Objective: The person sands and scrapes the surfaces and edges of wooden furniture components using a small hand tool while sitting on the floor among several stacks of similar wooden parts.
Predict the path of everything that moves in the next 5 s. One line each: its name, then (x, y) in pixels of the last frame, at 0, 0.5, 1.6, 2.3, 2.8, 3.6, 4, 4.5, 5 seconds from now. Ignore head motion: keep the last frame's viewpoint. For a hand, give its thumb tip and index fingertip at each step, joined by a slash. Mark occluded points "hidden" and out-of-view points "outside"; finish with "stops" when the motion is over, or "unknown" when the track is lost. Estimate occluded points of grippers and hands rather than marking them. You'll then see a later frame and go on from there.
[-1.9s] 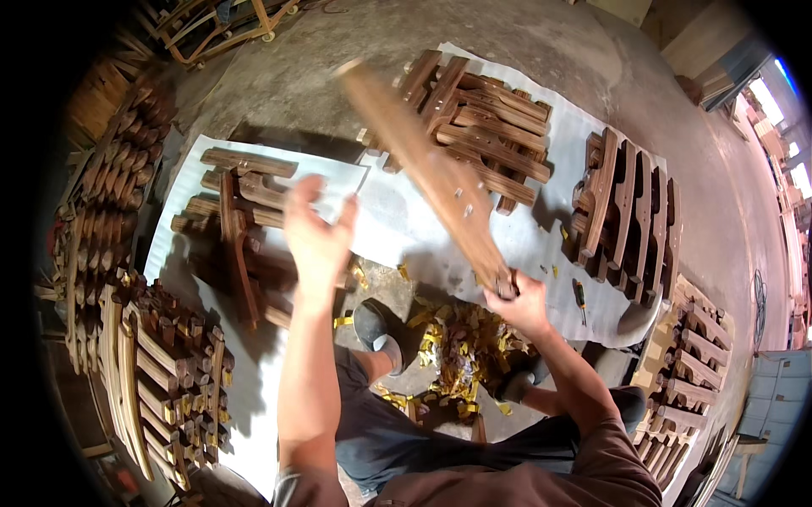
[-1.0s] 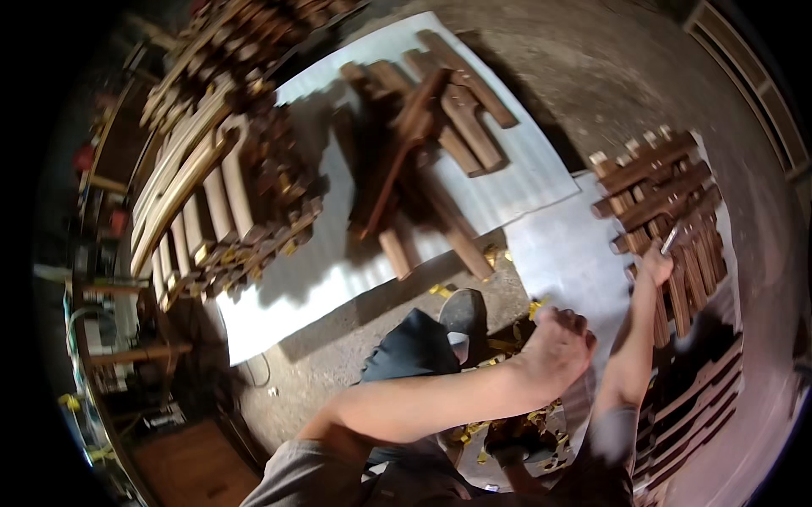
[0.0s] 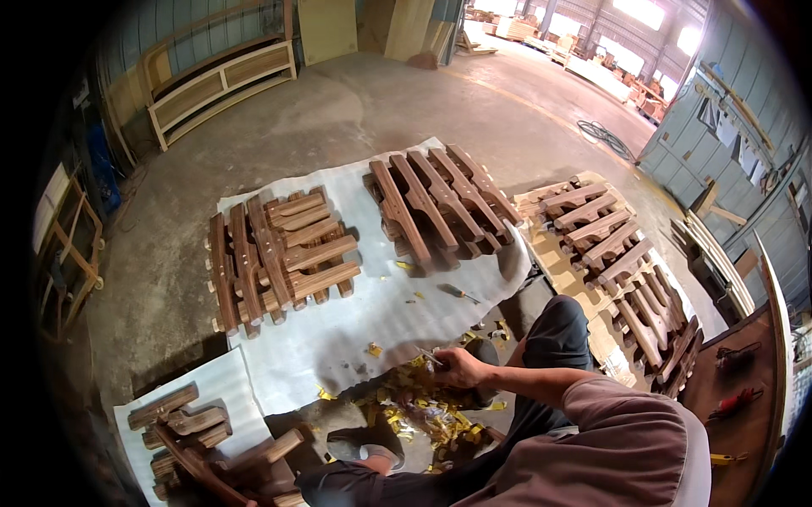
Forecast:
shaped wooden furniture leg: (203, 469) (160, 430) (321, 327) (278, 389) (278, 386) (261, 388) (273, 394) (244, 386) (292, 322)
small metal scissors: (434, 359) (440, 361) (368, 342) (440, 368) (422, 370) (417, 425) (424, 329) (453, 362) (438, 407)
yellow masking tape strip: hidden outside hidden (371, 404) (391, 422) (375, 416) (385, 371) hidden hidden
left hand: (241, 480)/(242, 482) (218, 488)/(205, 451) (357, 374)/(316, 359) (256, 375)/(265, 360) (274, 377)/(277, 358) (250, 373)/(252, 362) (266, 379)/(268, 372) (273, 390)/(244, 359) (320, 382)/(301, 345)
right hand: (435, 377)/(433, 365) (431, 377)/(432, 380) (358, 342)/(353, 337) (416, 396)/(406, 377) (395, 380)/(406, 378) (396, 434)/(400, 430) (411, 322)/(413, 322) (447, 368)/(459, 367) (441, 415)/(440, 407)

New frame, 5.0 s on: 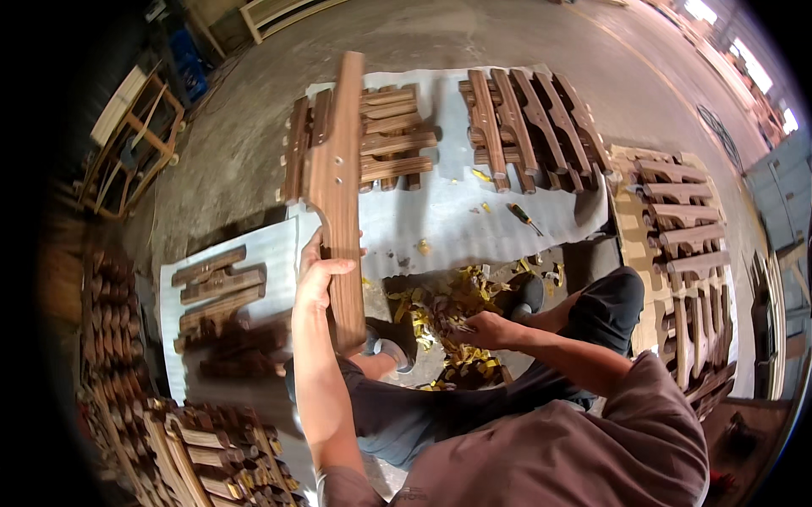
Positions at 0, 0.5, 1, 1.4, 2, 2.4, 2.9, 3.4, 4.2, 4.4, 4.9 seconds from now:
shaped wooden furniture leg: (340, 196) (434, 263) (433, 288) (428, 257) (434, 183) (392, 145) (359, 131) (357, 144) stops
small metal scissors: (462, 326) (553, 224) (541, 234) (515, 284) (478, 251) (415, 185) (373, 156) (414, 231) (493, 261) (506, 245) (511, 266)
left hand: (352, 261)/(346, 223) (381, 312)/(389, 275) (377, 325)/(392, 291) (348, 254)/(337, 241) (311, 446)/(313, 444) (404, 423)/(406, 420) (402, 392)/(404, 389) (396, 342)/(398, 339) (392, 485)/(394, 482) (247, 494)/(233, 488) (290, 347)/(278, 372)
right hand: (461, 335)/(464, 327) (519, 242)/(501, 221) (511, 277)/(504, 260) (511, 293)/(521, 274) (461, 261)/(480, 249) (402, 195)/(421, 195) (363, 167)/(383, 164) (410, 239)/(418, 239) (493, 255)/(501, 257) (500, 252)/(511, 253) (512, 273)/(516, 270)

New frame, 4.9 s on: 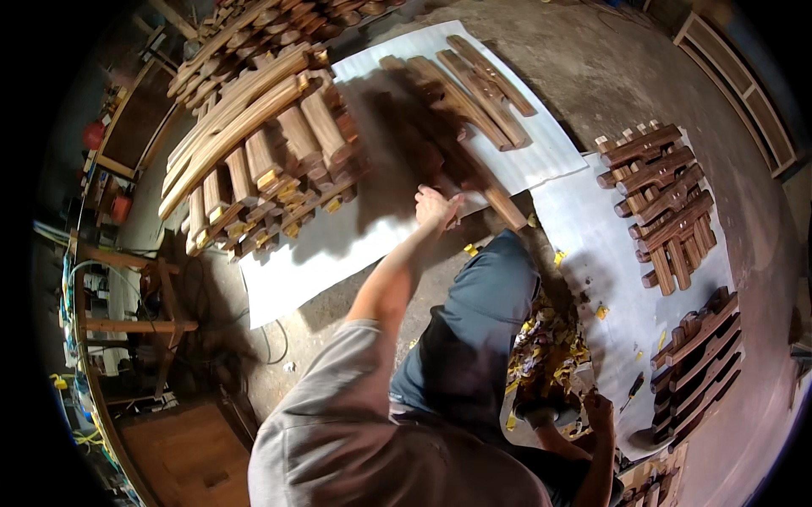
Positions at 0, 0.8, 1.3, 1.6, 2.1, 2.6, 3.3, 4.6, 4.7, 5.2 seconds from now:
shaped wooden furniture leg: (416, 158) (486, 74) (647, 251) (648, 291) (644, 297) (630, 294) (633, 278) (633, 295) (633, 297) (625, 306)
small metal scissors: (593, 394) (639, 371) (670, 320) (663, 343) (643, 335) (649, 360) (631, 321) (641, 345) (638, 340) (634, 337)
yellow masking tape strip: hidden hidden hidden (739, 184) (745, 212) (752, 225) (760, 241) hidden hidden hidden
left hand: (462, 199)/(426, 190) (518, 130)/(518, 98) (629, 306)/(629, 255) (610, 337)/(613, 293) (600, 333)/(604, 289) (598, 331)/(604, 307) (594, 326)/(613, 287) (600, 337)/(611, 303) (598, 338)/(609, 306) (590, 338)/(596, 302)
right hand: (588, 398)/(589, 399) (626, 369)/(626, 367) (662, 310)/(676, 296) (650, 330)/(658, 317) (637, 337)/(645, 330) (638, 343)/(649, 333) (625, 325)/(629, 332) (645, 368)/(656, 356) (643, 364)/(652, 358) (642, 354)/(650, 355)

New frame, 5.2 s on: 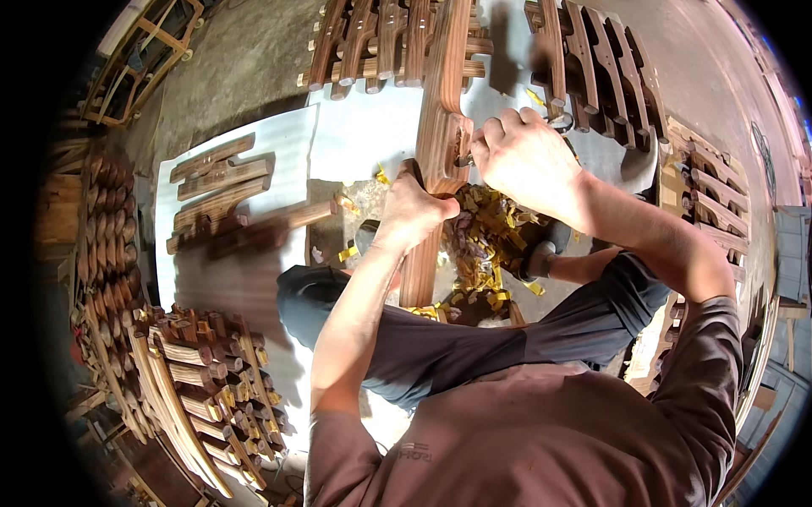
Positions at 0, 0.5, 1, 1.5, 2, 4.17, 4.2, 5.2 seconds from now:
shaped wooden furniture leg: (440, 146) (445, 147) (441, 147) (450, 150) (455, 148) (411, 193) (412, 193) (397, 203)
small metal scissors: (471, 158) (474, 156) (481, 146) (473, 145) (533, 193) (566, 120) (566, 120) (542, 157)
yellow masking tape strip: hidden hidden hidden hidden hidden (524, 147) (525, 148) (528, 163)
left hand: (451, 205)/(422, 176) (455, 202)/(443, 185) (453, 204)/(435, 181) (463, 201)/(442, 174) (465, 211)/(449, 177) (434, 197)/(436, 147) (434, 199)/(436, 148) (433, 202)/(439, 160)
right hand: (498, 156)/(506, 147) (514, 151)/(514, 139) (511, 141)/(506, 128) (503, 143)/(508, 133) (522, 218)/(520, 212) (534, 132)/(534, 132) (535, 133)/(535, 132) (557, 163)/(552, 146)

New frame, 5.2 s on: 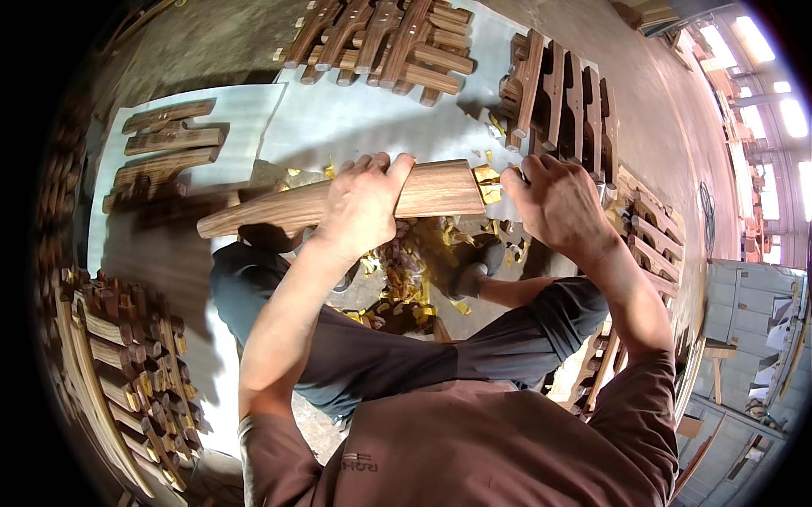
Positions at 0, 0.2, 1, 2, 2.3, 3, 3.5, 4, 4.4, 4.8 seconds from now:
shaped wooden furniture leg: (349, 199) (342, 200) (341, 205) (338, 184) (355, 176) (309, 156) (330, 194) (437, 121) (680, 230) (642, 371)
small metal scissors: (505, 180) (502, 181) (530, 209) (539, 178) (591, 206) (488, 238) (481, 264) (494, 234) (643, 280) (610, 384)
yellow masking tape strip: (487, 184) (486, 186) (478, 209) (488, 175) (514, 186) hidden hidden hidden hidden hidden
left hand: (384, 205)/(401, 163) (383, 207)/(401, 165) (361, 218)/(390, 177) (365, 187)/(381, 139) (377, 182)/(387, 135) (261, 93)/(235, 101) (204, 152)/(222, 92) (305, 119)/(301, 104) (325, 122)/(321, 101) (355, 117)/(352, 107)
right hand: (519, 188)/(517, 172) (520, 192)/(519, 182) (547, 205)/(516, 187) (508, 190)/(508, 194) (562, 214)/(560, 209) (482, 238)/(483, 227) (461, 279)/(466, 223) (471, 248)/(496, 239) (638, 272)/(641, 272) (610, 374)/(605, 382)

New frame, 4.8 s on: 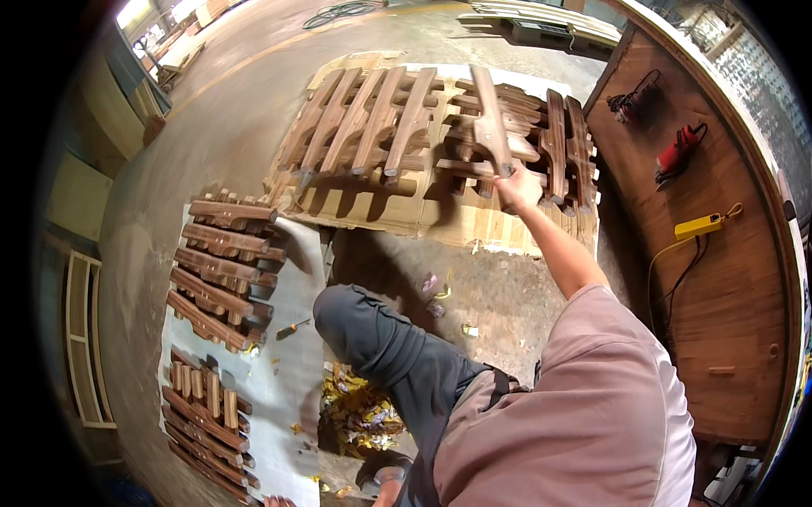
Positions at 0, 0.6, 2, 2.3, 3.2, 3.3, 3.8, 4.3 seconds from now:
shaped wooden furniture leg: (491, 124) (530, 134) hidden hidden hidden hidden hidden hidden
small metal scissors: (510, 171) (529, 168) (288, 372) (313, 350) (306, 359) (285, 373) (279, 503) (300, 502)
left hand: (271, 480)/(266, 476) (259, 480)/(257, 477) outside outside outside outside outside/(257, 496) (277, 504)/(268, 495)
right hand: (494, 178)/(508, 176) (521, 168)/(537, 172) (302, 382)/(303, 382) (323, 355)/(329, 350) (315, 371)/(319, 368) (292, 386)/(295, 385) (283, 503)/outside (294, 494)/(288, 491)

